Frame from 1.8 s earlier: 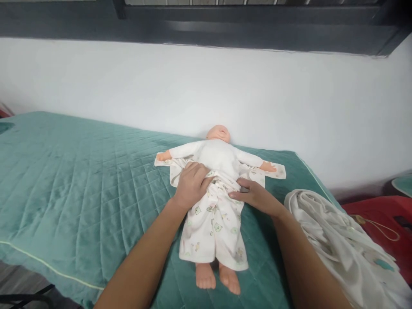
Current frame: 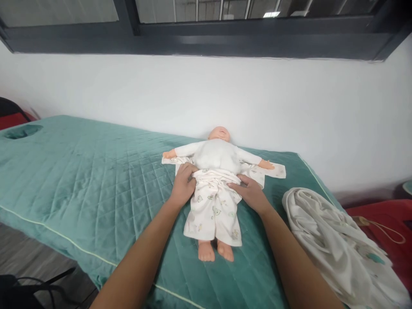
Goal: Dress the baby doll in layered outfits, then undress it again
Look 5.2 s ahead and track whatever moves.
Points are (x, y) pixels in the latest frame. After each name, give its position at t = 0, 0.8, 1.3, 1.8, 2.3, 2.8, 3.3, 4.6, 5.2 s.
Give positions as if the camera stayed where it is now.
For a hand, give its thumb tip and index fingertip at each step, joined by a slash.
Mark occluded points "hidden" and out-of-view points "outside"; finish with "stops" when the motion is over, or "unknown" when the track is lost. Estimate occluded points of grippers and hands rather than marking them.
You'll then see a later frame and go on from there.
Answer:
cream baby pants with animal print: (214, 204) (215, 208) (213, 208) (213, 208) (213, 208) (212, 208) (213, 198) (212, 207) (209, 217)
left hand: (192, 180)/(198, 177) (201, 183)/(200, 185) (196, 180)/(195, 179) (195, 183)/(193, 182) (200, 179)/(196, 182) (199, 178)/(195, 182) (203, 169)/(198, 171) (197, 200)/(203, 190) (201, 259)/(202, 220)
right hand: (228, 183)/(232, 186) (227, 183)/(236, 189) (227, 183)/(233, 188) (228, 182)/(234, 189) (226, 185)/(229, 191) (226, 184)/(228, 195) (229, 181)/(229, 182) (216, 248)/(222, 213) (215, 249)/(223, 223)

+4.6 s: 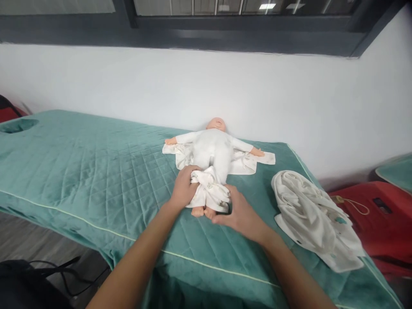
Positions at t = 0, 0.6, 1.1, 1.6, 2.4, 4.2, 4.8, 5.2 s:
cream baby pants with animal print: (209, 190) (207, 195) (206, 225) (217, 200) (213, 224) (151, 181) stops
left hand: (196, 182)/(201, 173) (201, 225)/(201, 196) (185, 270)/(201, 233) unknown
right hand: (213, 217)/(218, 191) (212, 218)/(219, 199) (221, 257)/(220, 232) unknown

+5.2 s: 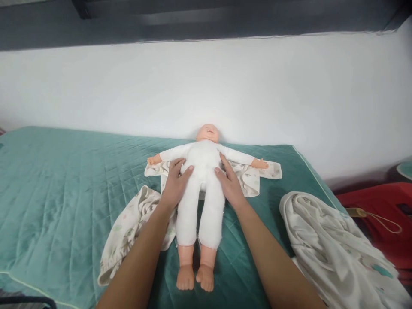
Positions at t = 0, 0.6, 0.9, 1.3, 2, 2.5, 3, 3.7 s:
baby doll with white cloth body: (203, 172) (204, 172) (205, 172) (203, 174) (152, 169) (111, 168) stops
cream baby pants with animal print: (129, 228) (129, 228) (129, 228) (129, 228) (129, 228) (129, 228) (148, 230) hidden
cream baby shirt with animal print: (248, 179) (248, 179) (248, 179) (248, 179) (248, 179) (248, 179) (193, 201) hidden
left hand: (191, 167)/(189, 161) (191, 166)/(188, 159) (194, 163)/(192, 153) (175, 172)/(184, 172) (125, 166)/(146, 171) (73, 177)/(87, 182) (126, 300)/(137, 267) unknown
right hand: (216, 169)/(220, 154) (216, 169)/(220, 154) (216, 169)/(222, 152) (225, 155)/(232, 144) (162, 132)/(170, 143) (165, 143)/(175, 155) (204, 235)/(215, 226) unknown

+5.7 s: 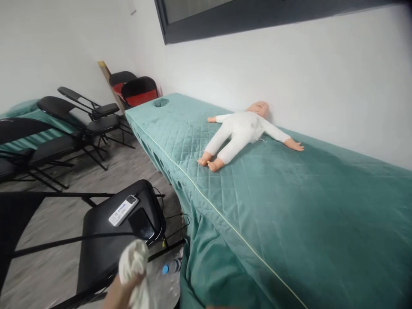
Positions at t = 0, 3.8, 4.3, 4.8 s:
white baby shirt with teal print: hidden outside hidden (371, 245)

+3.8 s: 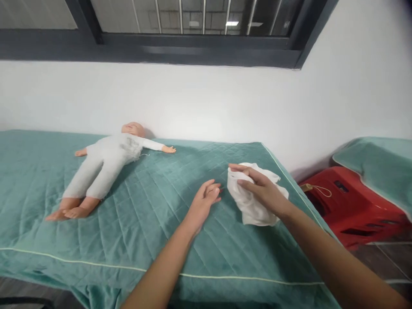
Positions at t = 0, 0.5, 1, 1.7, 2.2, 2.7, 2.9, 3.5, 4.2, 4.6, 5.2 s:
white baby shirt with teal print: (250, 196) (171, 205) (203, 207) (203, 213) (205, 211) (205, 211) (203, 210) (204, 214) (225, 194) (235, 208) (235, 199)
white baby pants with teal print: hidden (231, 184) (231, 184) (276, 153) (288, 144) (275, 182) (294, 205) stops
right hand: (241, 181)/(239, 183) (166, 147)/(162, 171) (237, 188)/(241, 188) unknown

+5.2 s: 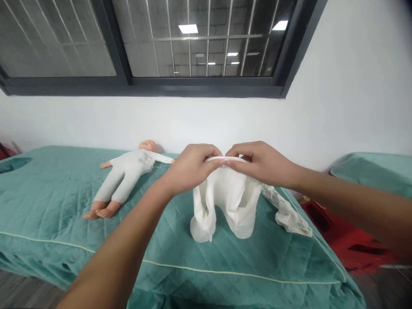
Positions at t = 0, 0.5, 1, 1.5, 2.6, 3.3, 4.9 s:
white baby shirt with teal print: (224, 194) (223, 195) (222, 194) (222, 187) (222, 210) (208, 206) (208, 195)
left hand: (229, 159)/(221, 167) (217, 163)/(216, 170) (216, 161)/(215, 164) (177, 148)/(178, 150) (181, 186)/(175, 190) (192, 186)/(190, 185) unknown
right hand: (226, 162)/(225, 168) (233, 167)/(229, 170) (226, 162)/(230, 170) (250, 163)/(247, 168) (254, 186)/(252, 188) (213, 184)/(218, 180) (216, 176)/(226, 168)

